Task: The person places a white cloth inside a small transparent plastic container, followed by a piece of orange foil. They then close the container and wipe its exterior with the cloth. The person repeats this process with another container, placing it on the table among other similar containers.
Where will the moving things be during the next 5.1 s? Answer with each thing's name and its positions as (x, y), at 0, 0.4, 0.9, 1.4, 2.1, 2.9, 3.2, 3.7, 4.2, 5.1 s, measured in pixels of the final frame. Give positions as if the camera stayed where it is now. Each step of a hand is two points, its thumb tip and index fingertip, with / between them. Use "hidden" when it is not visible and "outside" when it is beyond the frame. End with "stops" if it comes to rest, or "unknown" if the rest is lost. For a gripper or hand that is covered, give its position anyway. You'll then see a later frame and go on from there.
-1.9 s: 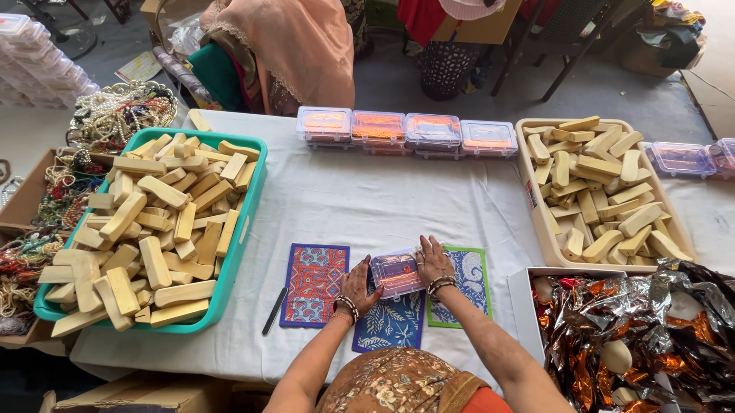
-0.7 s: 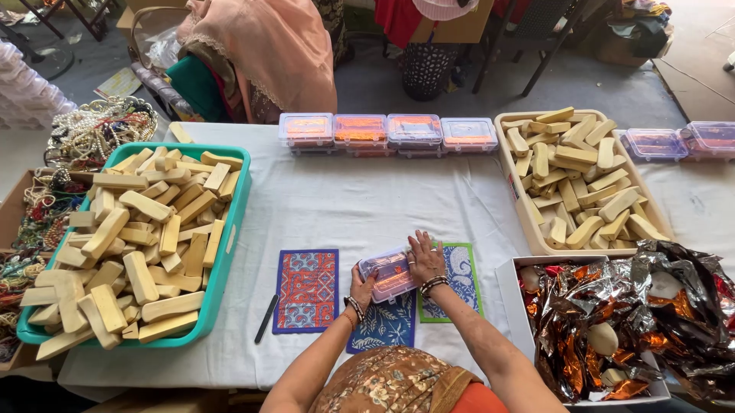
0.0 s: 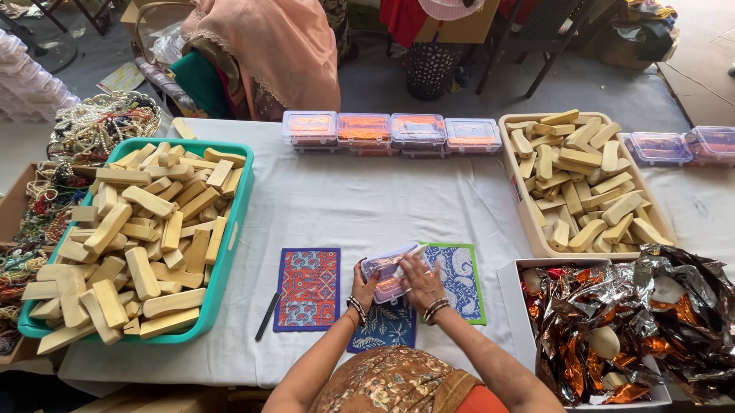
clear plastic container with orange foil: (390, 273) (392, 273) (393, 271) (403, 267) (404, 265) (393, 269) (393, 270) (401, 266) (392, 270) (392, 270)
right hand: (402, 277)/(400, 259) (389, 259)/(392, 237) (407, 265)/(406, 244) (375, 282)/(372, 258) (366, 268)/(359, 254) (402, 270)/(407, 248) (395, 273)/(396, 253) (373, 266)/(373, 244) (410, 255)/(411, 237) (410, 250)/(412, 231)

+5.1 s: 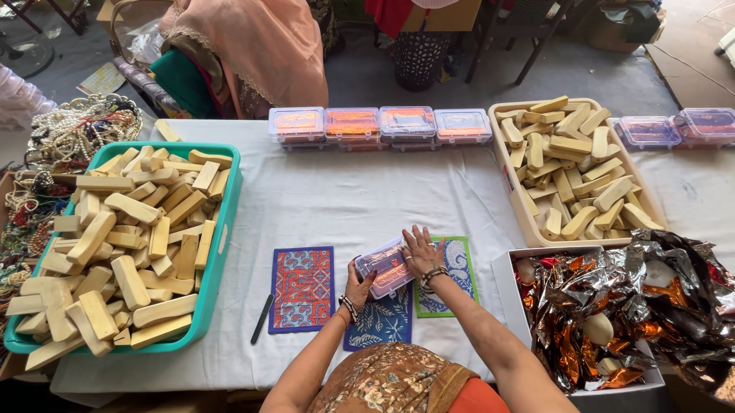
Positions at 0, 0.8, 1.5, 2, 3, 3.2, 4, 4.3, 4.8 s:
left hand: (375, 269)/(363, 255) (377, 271)/(363, 256) (370, 267)/(363, 256) (370, 265)/(363, 256) (376, 269)/(363, 255) (379, 269)/(365, 254) (374, 269)/(362, 254) (356, 261)/(359, 254) (366, 268)/(359, 254)
right hand: (403, 248)/(405, 229) (400, 253)/(401, 234) (393, 268)/(391, 248) (374, 270)/(374, 246) (388, 272)/(387, 252) (400, 255)/(400, 234) (393, 251)/(398, 232) (367, 266)/(372, 245) (386, 252)/(395, 233)

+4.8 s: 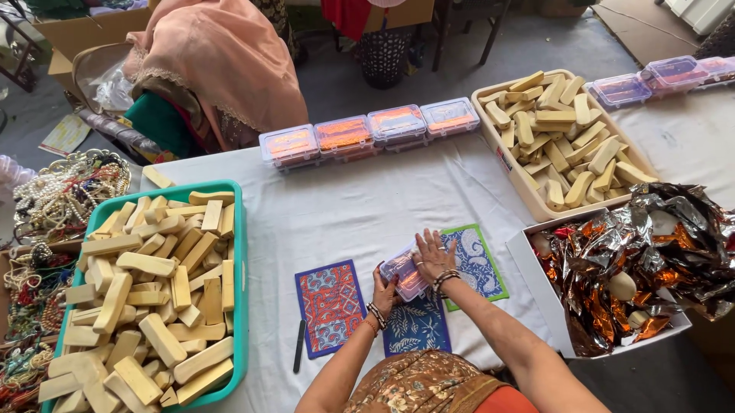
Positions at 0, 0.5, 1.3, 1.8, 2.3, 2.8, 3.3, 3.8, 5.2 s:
clear plastic container with orange foil: (408, 273) (411, 269) (413, 269) (416, 267) (413, 267) (420, 265) (421, 264) (415, 269) (415, 272)
right hand: (414, 253)/(418, 232) (417, 268)/(415, 248) (425, 261)/(425, 240) (401, 281)/(399, 258) (428, 251)/(433, 231) (406, 284)/(405, 262) (396, 264)/(397, 243) (433, 251)/(437, 232) (453, 264)/(446, 262)

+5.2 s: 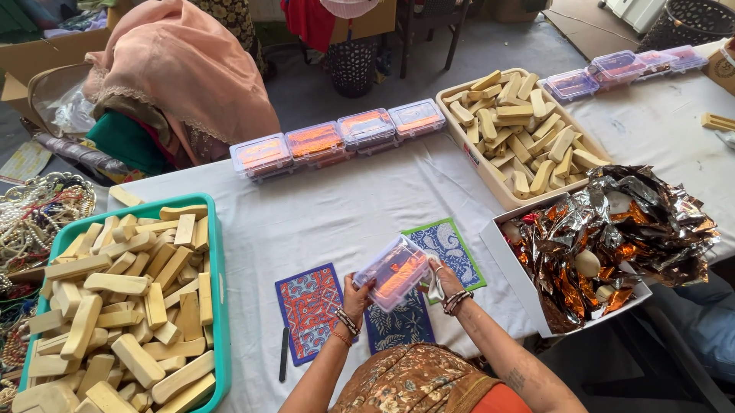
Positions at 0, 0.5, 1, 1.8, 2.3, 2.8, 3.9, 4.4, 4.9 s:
clear plastic container with orange foil: (393, 272) (394, 281) (403, 289) (392, 280) stops
small white cloth: (433, 282) (419, 278) (413, 258) (418, 248) (407, 262) (388, 249) (414, 259) (392, 264) (392, 263)
left hand: (373, 279)/(362, 271) (389, 293)/(380, 277) (382, 282)/(380, 273) (383, 285)/(377, 279) (380, 284)/(376, 279) (374, 281)/(375, 278) stops
right hand: (429, 261)/(422, 259) (411, 278)/(406, 270) (406, 273)/(401, 255) (407, 254)/(414, 234) (395, 284)/(392, 263) (379, 273)/(379, 250) (406, 274)/(403, 253) (382, 293)/(379, 270) (421, 260)/(422, 248)

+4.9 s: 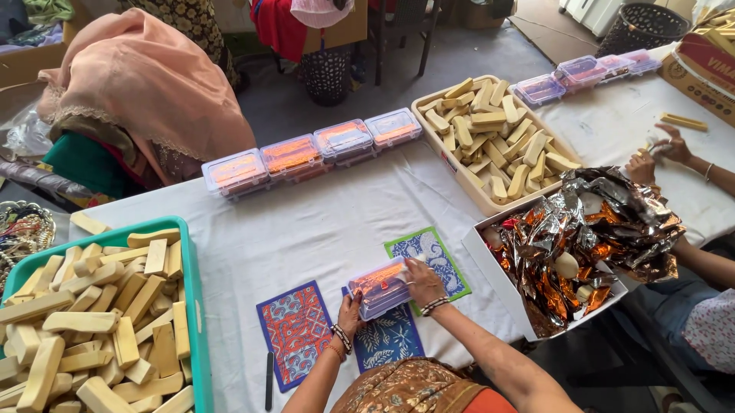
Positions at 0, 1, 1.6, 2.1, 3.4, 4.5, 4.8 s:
small white cloth: (377, 275) (377, 272) (357, 286) (390, 248) (423, 288) (388, 260) (357, 283)
right hand: (406, 271)/(406, 258) (371, 302)/(364, 280) (359, 302)/(352, 282) (372, 270)/(372, 250) (414, 284)/(420, 277) (376, 264)/(384, 251) (361, 308)/(353, 287)

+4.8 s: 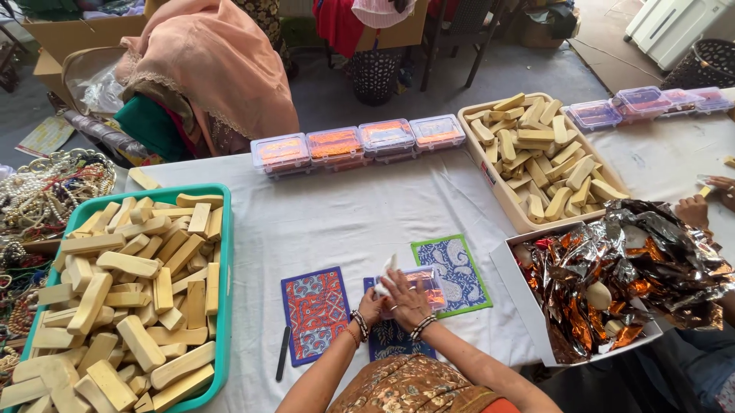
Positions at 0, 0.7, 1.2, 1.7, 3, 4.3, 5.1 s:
clear plastic container with orange foil: (410, 291) (414, 295) (406, 298) (407, 299) (411, 289) (357, 192) (347, 133)
small white cloth: (386, 276) (390, 280) (424, 265) (430, 264) (447, 277) (418, 254) (418, 251)
left hand: (392, 289)/(388, 282) (377, 284)/(388, 288) (388, 288)/(388, 286) (386, 288)/(387, 288) (391, 291)/(382, 280) (345, 204)/(342, 207) (339, 135)/(313, 150)
right hand: (386, 302)/(381, 279) (391, 305)/(387, 281) (420, 280)/(421, 268) (416, 282)/(416, 260) (441, 274)/(445, 269) (412, 272)/(414, 252) (410, 269)/(412, 248)

